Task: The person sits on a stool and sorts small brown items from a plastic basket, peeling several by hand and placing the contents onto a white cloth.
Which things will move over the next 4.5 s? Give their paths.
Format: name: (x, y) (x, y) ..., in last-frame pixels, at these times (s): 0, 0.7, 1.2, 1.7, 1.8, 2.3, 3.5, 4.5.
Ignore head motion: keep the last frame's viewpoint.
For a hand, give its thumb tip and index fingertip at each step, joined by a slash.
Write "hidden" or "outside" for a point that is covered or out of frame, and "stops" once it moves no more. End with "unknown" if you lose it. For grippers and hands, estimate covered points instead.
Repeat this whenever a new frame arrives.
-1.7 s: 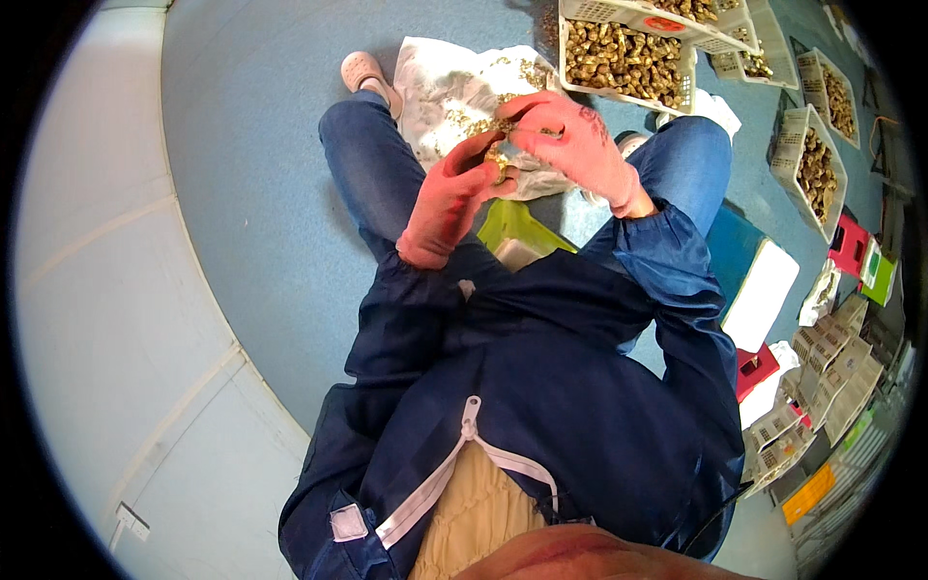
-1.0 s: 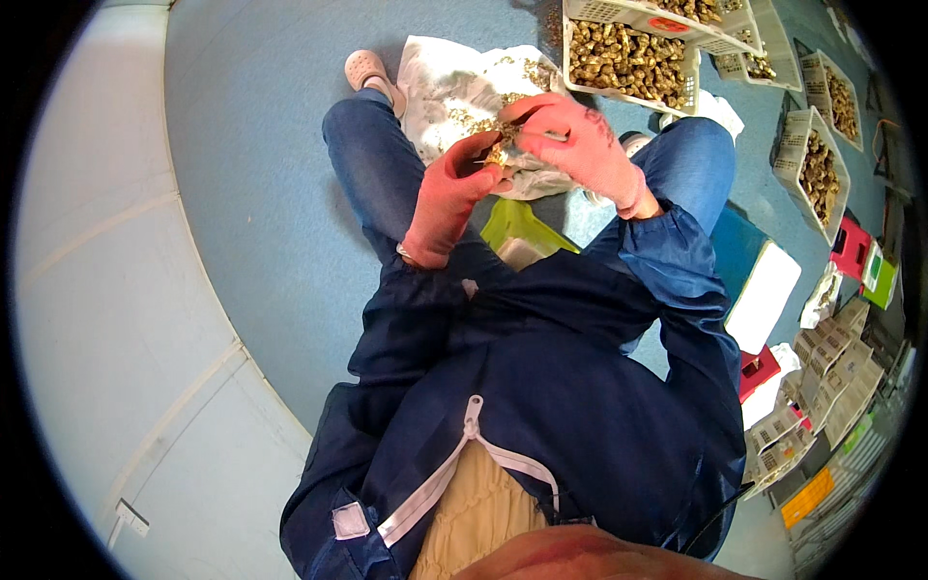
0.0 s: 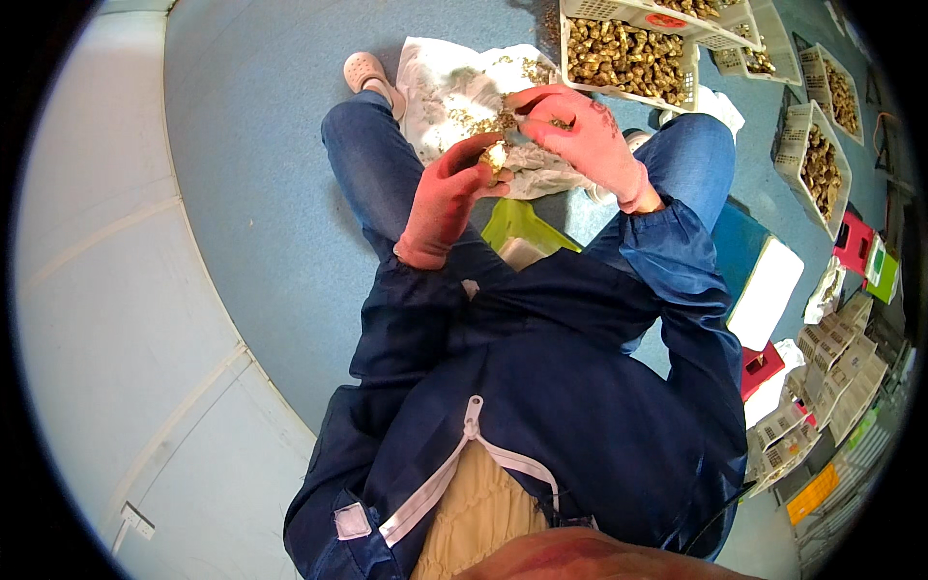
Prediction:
small metal knife: (536, 120) (534, 131) (532, 133) (533, 124) (525, 140) (527, 135) (527, 138) (527, 124)

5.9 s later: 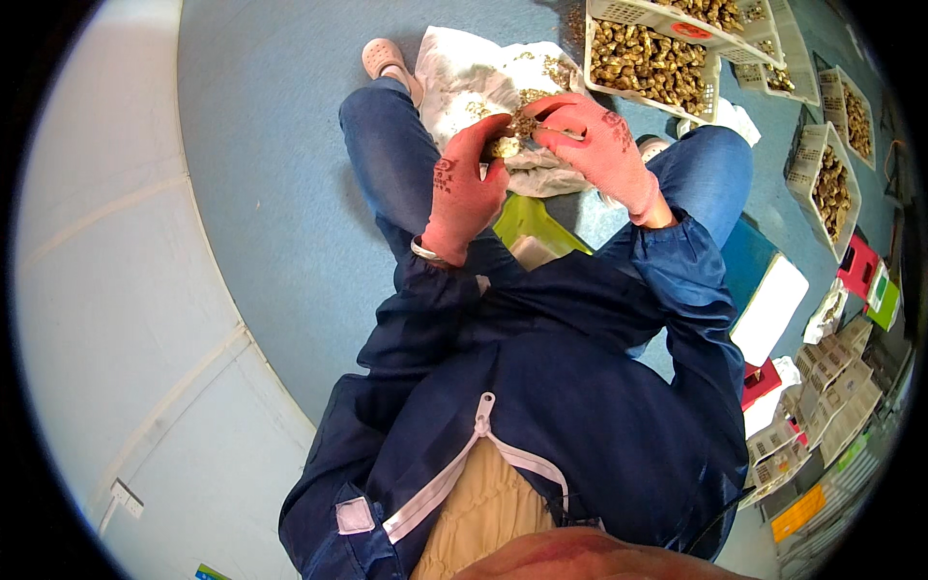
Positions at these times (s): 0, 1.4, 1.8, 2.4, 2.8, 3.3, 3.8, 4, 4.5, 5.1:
small metal knife: (550, 130) (543, 137) (546, 129) (541, 141) (545, 136) (537, 145) (543, 133) (543, 134) (554, 118) (551, 124)
left hand: (494, 162)/(503, 120) (496, 166)/(507, 120) (492, 167)/(506, 122) (490, 163)/(500, 120) (492, 164)/(501, 120) (494, 160)/(497, 120) (497, 157)/(495, 120) (499, 157)/(495, 120) (493, 150)/(510, 129) (486, 141)/(509, 130)

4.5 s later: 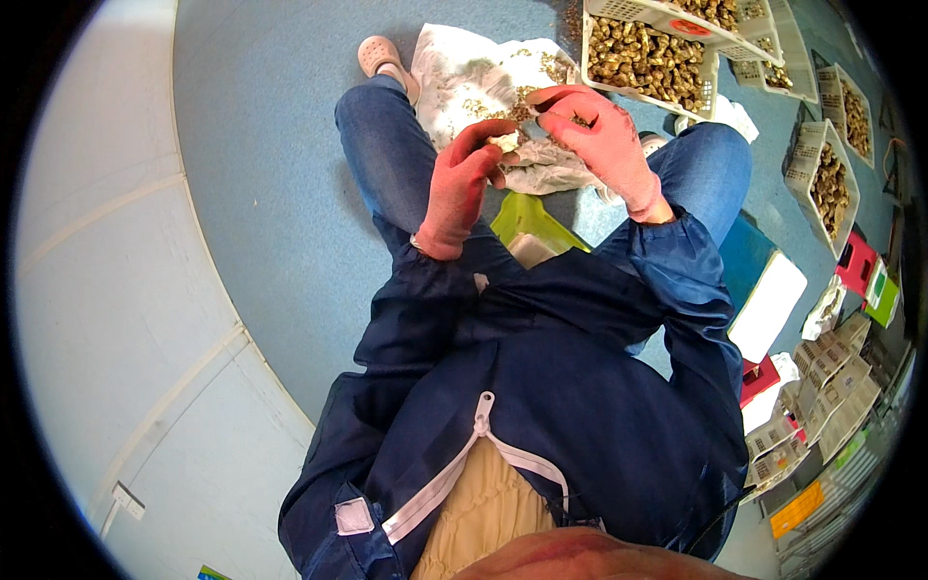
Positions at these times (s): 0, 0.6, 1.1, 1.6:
left hand: (493, 147)/(510, 126) (485, 137)/(509, 126) (476, 134)/(506, 128) (487, 123)/(520, 121)
right hand: (548, 131)/(543, 124) (549, 134)/(541, 126) (558, 115)/(560, 117) (576, 112)/(562, 116)

